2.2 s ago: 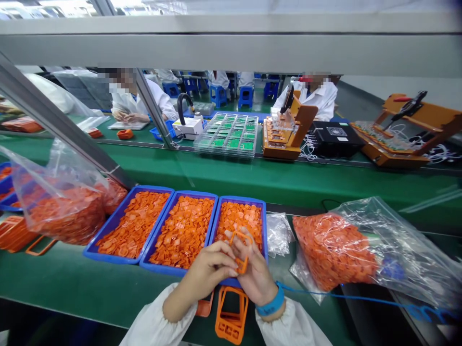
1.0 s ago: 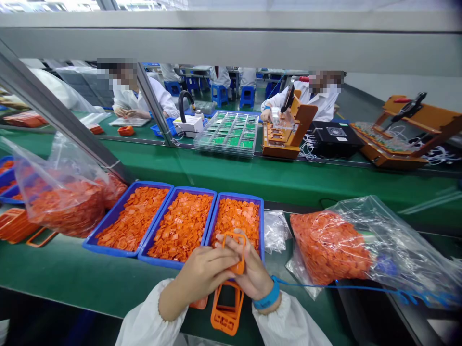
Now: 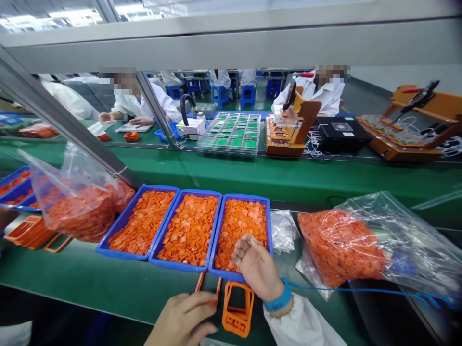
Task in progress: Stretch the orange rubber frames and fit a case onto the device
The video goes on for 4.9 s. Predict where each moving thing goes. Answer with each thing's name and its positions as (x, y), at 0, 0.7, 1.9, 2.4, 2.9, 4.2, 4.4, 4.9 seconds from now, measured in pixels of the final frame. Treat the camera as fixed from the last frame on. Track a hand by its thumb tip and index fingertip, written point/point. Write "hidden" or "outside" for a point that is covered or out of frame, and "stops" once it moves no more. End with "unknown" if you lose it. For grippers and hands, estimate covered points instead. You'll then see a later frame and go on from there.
orange rectangular frame: (238, 308) (226, 293) (239, 262) (240, 264) (245, 260) (241, 263) (240, 264) (240, 269)
left hand: (217, 328)/(218, 311) (217, 316)/(220, 308) (147, 227)/(148, 227) (141, 226)/(144, 222) (143, 233)/(142, 231) (233, 267)/(233, 264) (234, 268)/(239, 270) (236, 273)/(243, 282)
right hand: (251, 239)/(246, 240) (249, 250)/(238, 245) (250, 253)/(233, 241) (252, 256)/(234, 242) (257, 251)/(239, 239) (254, 263)/(238, 241) (251, 267)/(234, 244) (254, 272)/(232, 252)

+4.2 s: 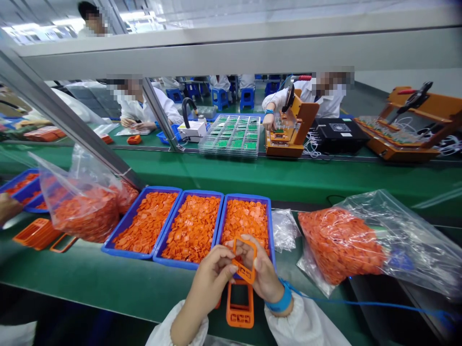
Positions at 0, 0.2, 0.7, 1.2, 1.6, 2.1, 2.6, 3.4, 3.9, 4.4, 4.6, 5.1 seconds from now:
orange rectangular frame: (244, 259) (243, 261) (243, 264) (249, 251) (251, 248) (250, 247) (247, 248) (240, 258) (241, 261) (262, 246) stops
small orange button: hidden hidden hidden hidden hidden (201, 234) (211, 255) hidden hidden hidden hidden hidden
left hand: (236, 264)/(235, 261) (237, 265)/(242, 267) (239, 269)/(246, 279) (205, 235)/(209, 228) (206, 236)/(208, 234) (199, 240)/(202, 234) (213, 256)/(216, 250) (240, 265)/(242, 273) (242, 267)/(248, 274) (237, 252)/(242, 247) (235, 249)/(238, 252) (234, 246)/(241, 245)
right hand: (256, 259)/(240, 239) (254, 262)/(236, 242) (256, 267)/(234, 249) (262, 243)/(244, 232) (265, 238)/(246, 230) (264, 237)/(246, 231) (262, 239)/(245, 230) (252, 254)/(238, 236) (250, 261)/(234, 241) (275, 236)/(262, 230) stops

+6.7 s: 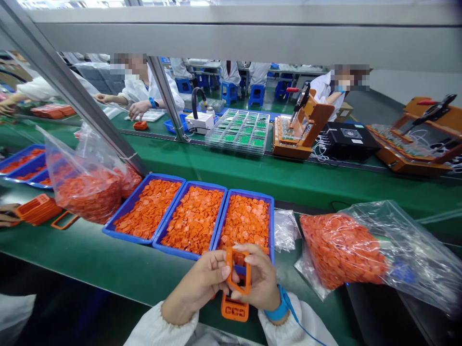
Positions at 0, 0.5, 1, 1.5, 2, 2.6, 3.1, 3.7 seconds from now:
orange rectangular frame: (239, 270) (243, 258) (209, 296) (211, 282) (208, 285) stops
orange rectangular frame: (235, 301) (235, 301) (235, 301) (235, 301) (238, 295) (233, 276) (229, 268) (230, 265)
left hand: (233, 268)/(235, 269) (233, 271)/(231, 246) (206, 323)/(218, 313) (208, 301)/(214, 291) (235, 322)/(248, 311) (220, 289)/(233, 287) (155, 212)/(158, 206) (156, 213)/(157, 214)
right hand: (233, 302)/(246, 260) (246, 290)/(252, 244) (249, 264)/(235, 237) (254, 244)/(244, 243) (254, 244)/(248, 242) (252, 273)/(229, 245) (237, 286)/(228, 241) (238, 284)/(230, 240)

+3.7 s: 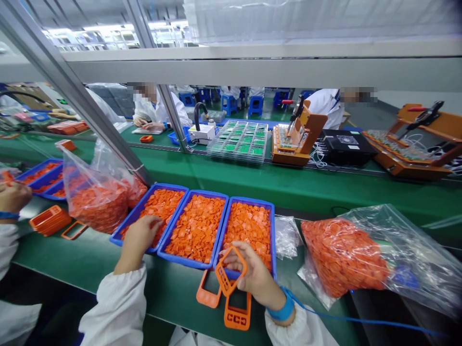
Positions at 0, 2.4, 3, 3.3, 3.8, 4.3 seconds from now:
small orange button: hidden (208, 261) (223, 255) (226, 257) (226, 258) hidden
left hand: (160, 221)/(160, 222) (210, 263)/(214, 255) (225, 257)/(222, 263) (229, 258)/(232, 262) (225, 259)/(226, 268) (206, 236)/(206, 230)

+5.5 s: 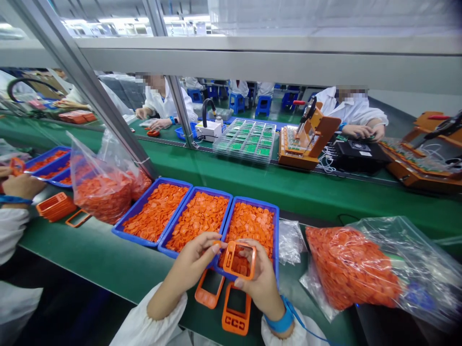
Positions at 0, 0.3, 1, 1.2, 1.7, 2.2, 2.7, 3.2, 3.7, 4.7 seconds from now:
orange rectangular frame: (240, 259) (240, 261) (248, 268) (250, 267) (250, 268) (251, 269) (284, 254) (283, 251) (275, 247) (255, 268)
left hand: (218, 243)/(221, 238) (225, 255)/(229, 258) (238, 272)/(238, 281) (244, 273)/(243, 281) (247, 278)/(247, 285) (240, 274)/(239, 286) (242, 260)/(247, 248) (240, 257)/(241, 253) (245, 254)/(252, 256) (251, 278)/(252, 289)
right hand: (236, 285)/(243, 243) (235, 285)/(242, 242) (259, 271)/(246, 235) (262, 270)/(245, 240) (256, 263)/(240, 247) (254, 262)/(235, 250) (301, 252)/(287, 239) (297, 248)/(284, 237) (286, 241)/(274, 232) (254, 261)/(242, 245)

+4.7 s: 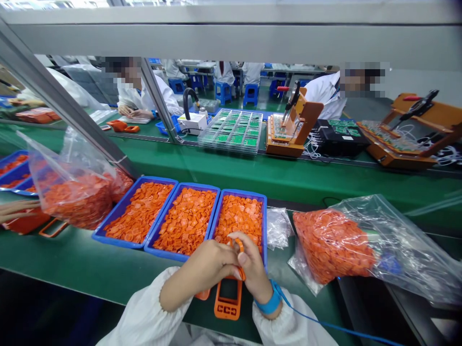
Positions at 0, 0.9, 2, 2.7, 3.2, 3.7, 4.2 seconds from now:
orange rectangular frame: (238, 259) (195, 285) (202, 280) stops
orange rectangular frame: (228, 297) (228, 297) (228, 297) (228, 286) (227, 276) (226, 267) (227, 263)
left hand: (240, 267)/(240, 277) (194, 307)/(202, 301) (192, 294)/(203, 287) unknown
right hand: (239, 251)/(228, 237) (244, 241)/(232, 239) (239, 242)/(234, 243) (240, 244)/(234, 243) (237, 285)/(223, 248) (233, 276)/(224, 242) (235, 270)/(226, 239)

